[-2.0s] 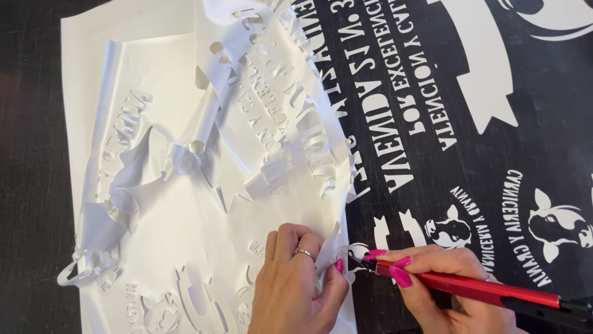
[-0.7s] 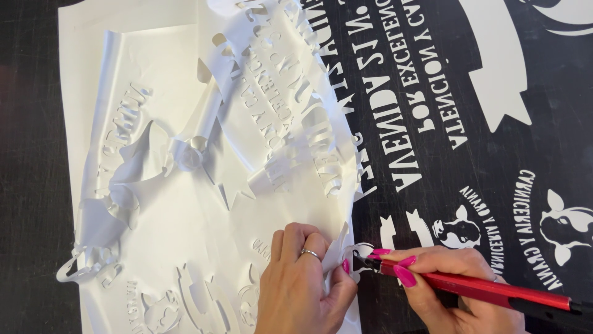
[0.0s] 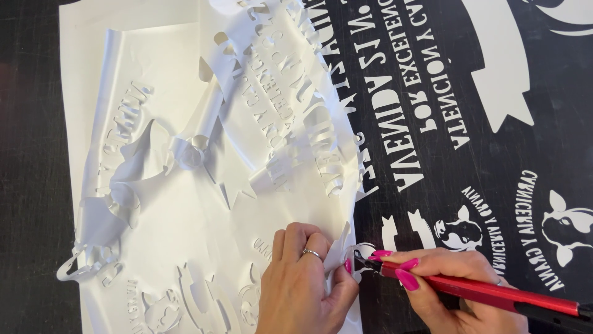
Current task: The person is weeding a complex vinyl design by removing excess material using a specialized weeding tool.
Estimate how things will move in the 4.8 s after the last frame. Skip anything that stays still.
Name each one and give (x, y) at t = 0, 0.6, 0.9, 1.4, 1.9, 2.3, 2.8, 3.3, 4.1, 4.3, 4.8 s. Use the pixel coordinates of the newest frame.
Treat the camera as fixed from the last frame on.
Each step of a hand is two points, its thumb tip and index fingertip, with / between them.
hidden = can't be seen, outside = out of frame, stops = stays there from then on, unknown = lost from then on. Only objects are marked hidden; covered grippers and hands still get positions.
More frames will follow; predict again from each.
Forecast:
red utility knife: (485, 292) (484, 290) (484, 292) (482, 291) (481, 290) (461, 308) (375, 327) (377, 322) (364, 329) (362, 330) (392, 324)
white excess vinyl with cutouts: (234, 174) (235, 175) (234, 174) (234, 175) (234, 175) (232, 175) (228, 183) stops
left hand: (342, 267)/(329, 264) (339, 272)/(327, 266) (341, 269)/(327, 266) (342, 271)/(327, 264) (342, 271)/(329, 263) (340, 270)/(328, 261) (341, 268)/(336, 259) (346, 266)/(336, 251) (342, 269)/(335, 260) (340, 271)/(327, 272) (342, 269)/(331, 273)
right hand: (403, 270)/(407, 267) (402, 267)/(408, 265) (405, 270)/(413, 267) (406, 269)/(410, 265) (406, 268)/(409, 264) (477, 321)/(464, 314) (370, 316)/(368, 256) (368, 303)/(364, 254) (366, 274)/(363, 252) (366, 278)/(362, 252) (398, 299)/(376, 250)

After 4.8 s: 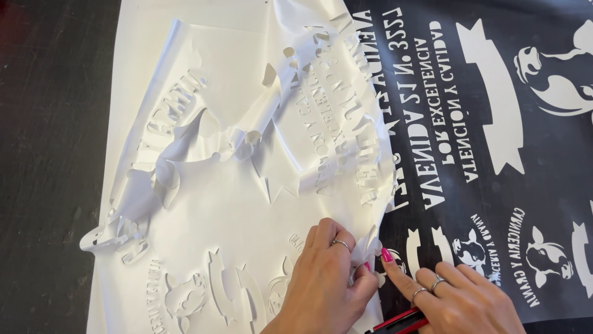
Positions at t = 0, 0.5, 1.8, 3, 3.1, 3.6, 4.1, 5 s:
red utility knife: (400, 323) (555, 295) (494, 272) (538, 299) (511, 262) (455, 224) (446, 215) (443, 217)
white excess vinyl with cutouts: (264, 179) (260, 179) (254, 185) (224, 221) (230, 203) (234, 205) (235, 166) (222, 183)
left hand: (363, 268)/(351, 272) (365, 268)/(353, 262) (339, 268)/(328, 265) (324, 211)/(320, 204) (352, 174)/(306, 139) (300, 162)/(301, 167) (274, 165)/(270, 172) (226, 162)/(231, 156)
right hand: (405, 302)/(390, 256) (529, 303)/(515, 226) (451, 276)/(434, 291) (509, 256)/(499, 227) (484, 237)/(470, 216) (420, 232)/(441, 179) (419, 228)/(439, 233) (419, 232)/(435, 234)

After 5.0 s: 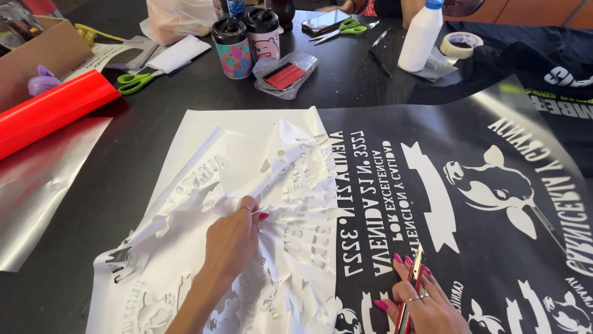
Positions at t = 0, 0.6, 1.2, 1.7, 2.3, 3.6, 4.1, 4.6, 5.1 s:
red utility knife: (410, 289) (435, 276) (363, 247) (360, 236) (359, 237) (396, 182) stops
white excess vinyl with cutouts: (241, 237) (243, 229) (240, 222) (253, 209) (259, 205) (261, 185) (270, 183) (278, 196) (287, 199)
left hand: (247, 221)/(251, 217) (247, 223)/(245, 213) (335, 220)/(334, 205) (336, 211)/(328, 217) (334, 209)/(329, 216) (341, 194)/(340, 196) (329, 187)/(340, 191) (339, 184)/(342, 193) (341, 179)/(340, 183)
right hand: (391, 302)/(404, 305) (414, 292)/(409, 248) (364, 253)/(345, 217) (367, 240)/(344, 220) (368, 243)/(345, 226) (375, 188)/(382, 184) stops

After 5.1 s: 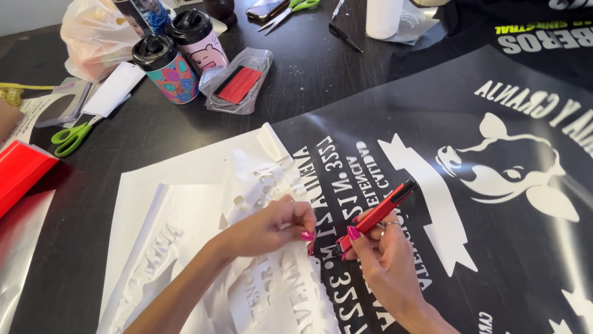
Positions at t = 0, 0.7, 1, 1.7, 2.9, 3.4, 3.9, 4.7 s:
red utility knife: (376, 216) (392, 210) (417, 207) (394, 233) (394, 185) (379, 168) stops
white excess vinyl with cutouts: (239, 283) (205, 307) outside (203, 320) (216, 280) (220, 242) (214, 241) (212, 236)
left hand: (307, 229)/(305, 237) (292, 253)/(296, 249) (258, 310)/(249, 321) (242, 261)/(234, 262) (302, 210)/(296, 208) (288, 189)/(285, 199) (286, 188)/(279, 203) (277, 189)/(269, 200)
right hand: (353, 234)/(357, 222) (379, 216)/(379, 216) (393, 220)/(385, 207) (366, 244)/(370, 234) (365, 185)/(365, 185) (351, 174)/(356, 172) stops

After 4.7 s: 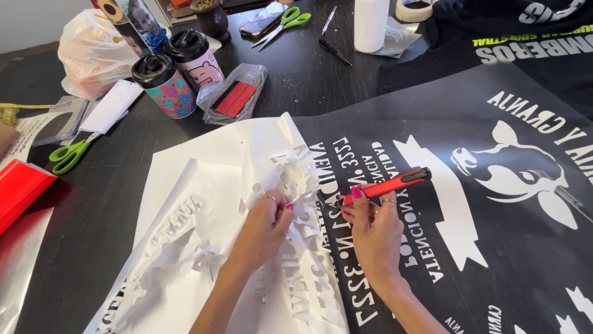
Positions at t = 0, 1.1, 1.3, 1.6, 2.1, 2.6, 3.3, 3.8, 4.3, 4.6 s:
red utility knife: (384, 187) (378, 158) stops
white excess vinyl with cutouts: (227, 260) (228, 251) (229, 244) (227, 242) (225, 241) (221, 240) (253, 245) (273, 242) stops
left hand: (287, 209)/(279, 221) (320, 187)/(312, 191) (319, 183)/(309, 194) (311, 181)/(304, 193) (325, 181)/(309, 184) (326, 181)/(316, 179) (319, 173)/(316, 182) (314, 172)/(316, 180) (315, 172)/(315, 168) (332, 175)/(327, 171)
right hand: (356, 193)/(360, 192) (359, 156)/(367, 158) (357, 158)/(369, 160) (358, 160)/(369, 157) (354, 153)/(364, 154) (360, 155)/(365, 158) (360, 159)/(366, 161) stops

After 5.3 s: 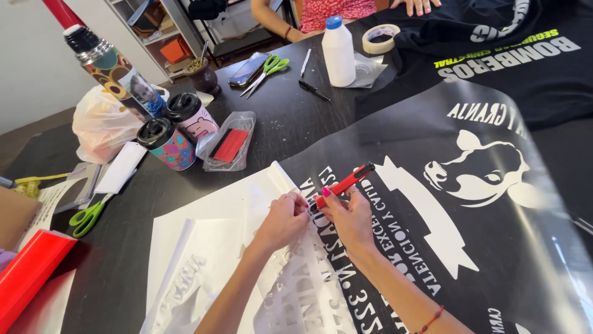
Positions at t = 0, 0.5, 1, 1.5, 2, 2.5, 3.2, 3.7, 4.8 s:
red utility knife: (343, 185) (356, 170) (346, 174) stops
right hand: (321, 190)/(329, 187) (339, 171)/(345, 174) (332, 180)/(338, 180) (335, 181)/(339, 180) (334, 179)/(340, 178) (335, 180)/(341, 176) (333, 182)/(344, 178) stops

